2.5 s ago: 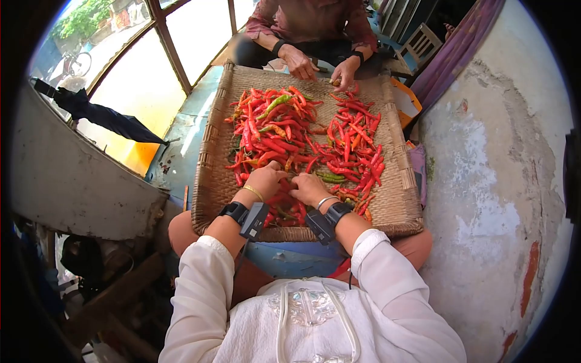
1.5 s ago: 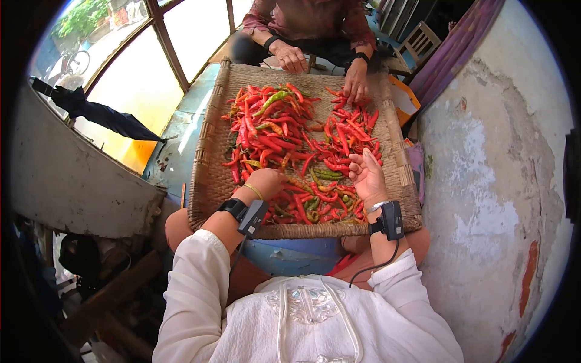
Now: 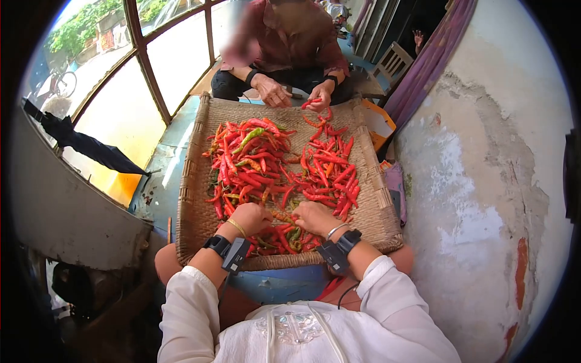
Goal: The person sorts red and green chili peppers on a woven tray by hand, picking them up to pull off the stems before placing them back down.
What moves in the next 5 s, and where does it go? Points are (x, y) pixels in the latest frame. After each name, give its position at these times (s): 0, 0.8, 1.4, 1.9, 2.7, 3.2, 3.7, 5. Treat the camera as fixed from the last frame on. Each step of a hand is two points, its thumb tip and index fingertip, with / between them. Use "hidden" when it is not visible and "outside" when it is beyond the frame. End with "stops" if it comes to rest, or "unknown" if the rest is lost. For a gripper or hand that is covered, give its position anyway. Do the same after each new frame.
left hand: (268, 222)/(269, 221) (269, 222)/(268, 215) (263, 227)/(267, 214) (263, 221)/(263, 218) (261, 214)/(257, 214) (257, 219)/(258, 215) (248, 189)/(252, 170) (258, 209)/(254, 207)
right hand: (298, 222)/(298, 215) (295, 208)/(293, 200) (327, 173)/(327, 165) (272, 218)/(271, 211) (331, 175)/(332, 174) (272, 217)/(272, 206) (271, 223)/(270, 217) (318, 179)/(312, 177)

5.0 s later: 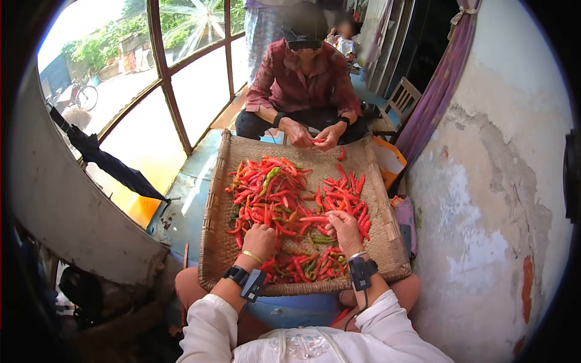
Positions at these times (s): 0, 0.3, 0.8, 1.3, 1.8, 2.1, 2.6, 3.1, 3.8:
slender orange-red chili pepper: hidden hidden hidden (292, 231) (326, 213) (368, 201) (368, 201) (368, 201) hidden
left hand: (276, 241)/(273, 239) (268, 233)/(261, 213) (274, 238)/(267, 228) (281, 236)/(277, 234) (280, 239)/(277, 236) (278, 240)/(274, 233) (278, 240)/(271, 240) (288, 253)/(284, 252) (281, 244)/(278, 242)
right hand: (332, 215)/(326, 214) (325, 223)/(336, 220) (295, 242)/(292, 241) (291, 234)/(287, 228) (342, 208)/(337, 209) (331, 221)/(328, 223) (297, 239)/(295, 242) (287, 241)/(288, 244) (297, 234)/(299, 226)

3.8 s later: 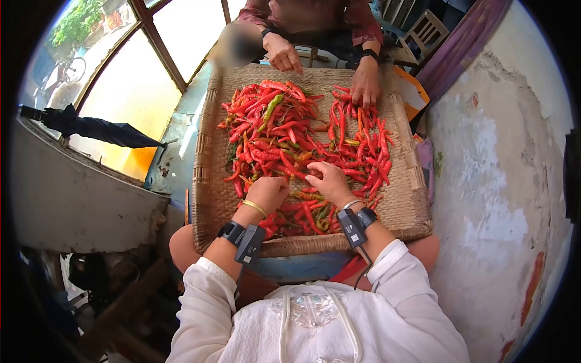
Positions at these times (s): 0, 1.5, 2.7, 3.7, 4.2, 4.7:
left hand: (288, 190)/(284, 188) (296, 192)/(296, 182) (279, 195)/(265, 186) (295, 193)/(293, 188) (268, 175)/(262, 152) (272, 177)/(269, 169)
right hand: (307, 178)/(309, 167) (326, 186)/(328, 184) (298, 219)/(296, 207) (375, 138)/(375, 136) (314, 171)/(309, 169) (306, 180)/(302, 181)

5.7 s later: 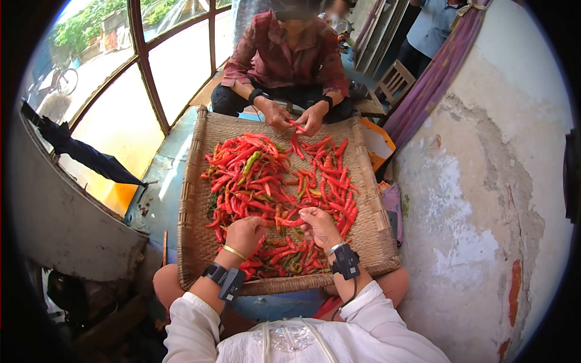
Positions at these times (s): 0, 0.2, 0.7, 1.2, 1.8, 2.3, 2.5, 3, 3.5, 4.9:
left hand: (266, 231)/(264, 227) (259, 229)/(254, 226) (256, 239)/(249, 236) (269, 238)/(270, 233) (259, 263)/(260, 257) (268, 238)/(271, 221) (271, 245)/(275, 230) (262, 238)/(259, 236) (264, 235)/(260, 227) (248, 221)/(244, 208)
right hand: (303, 212)/(302, 212) (344, 190)/(339, 189) (275, 241)/(272, 237) (273, 248)/(267, 235) (272, 266)/(268, 258) (271, 237)/(275, 225) (272, 238)/(273, 232) (346, 190)/(342, 191) (275, 234)/(274, 224) (293, 219)/(295, 210)

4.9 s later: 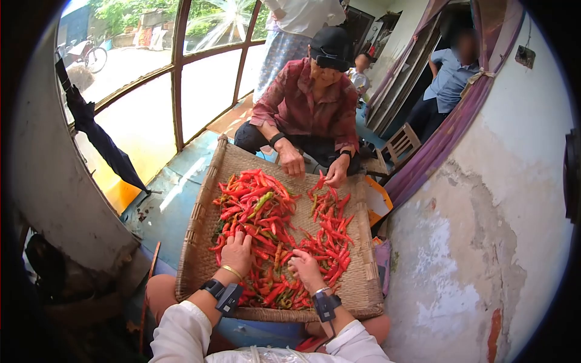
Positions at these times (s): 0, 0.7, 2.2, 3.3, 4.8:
left hand: (251, 252)/(250, 239) (257, 275)/(255, 272) (243, 256)/(242, 238) (269, 259)/(269, 259) (252, 283)/(253, 281)
right hand: (293, 258)/(294, 250) (259, 292)/(265, 285) (272, 269)/(272, 264) (267, 275)/(264, 271) (260, 293)/(259, 284)

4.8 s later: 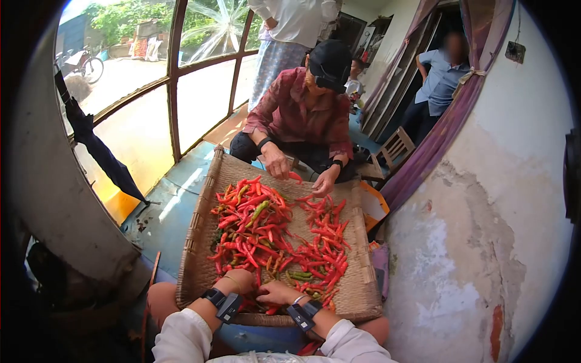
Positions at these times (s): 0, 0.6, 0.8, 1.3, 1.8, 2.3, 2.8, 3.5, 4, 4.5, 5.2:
red chili pepper: hidden (269, 276) (268, 272) (326, 241) hidden hidden hidden hidden hidden hidden hidden
left hand: (251, 289)/(252, 288) (266, 273)/(268, 273) (266, 270)/(268, 270) (264, 276)/(261, 273) (240, 273)/(238, 272) (248, 283)/(244, 281) (264, 279)/(260, 274) (257, 278)/(256, 274) (259, 271)/(261, 268) (258, 271)/(258, 266) outside
right hand: (259, 299)/(258, 291) (260, 281)/(258, 271) (265, 276)/(262, 278) (339, 245)/(335, 245) (257, 292)/(254, 284) (257, 297)/(257, 290) (273, 273)/(272, 274) (272, 280)/(268, 275) (270, 279)/(269, 275) (280, 277)/(280, 274) (277, 284)/(277, 282)

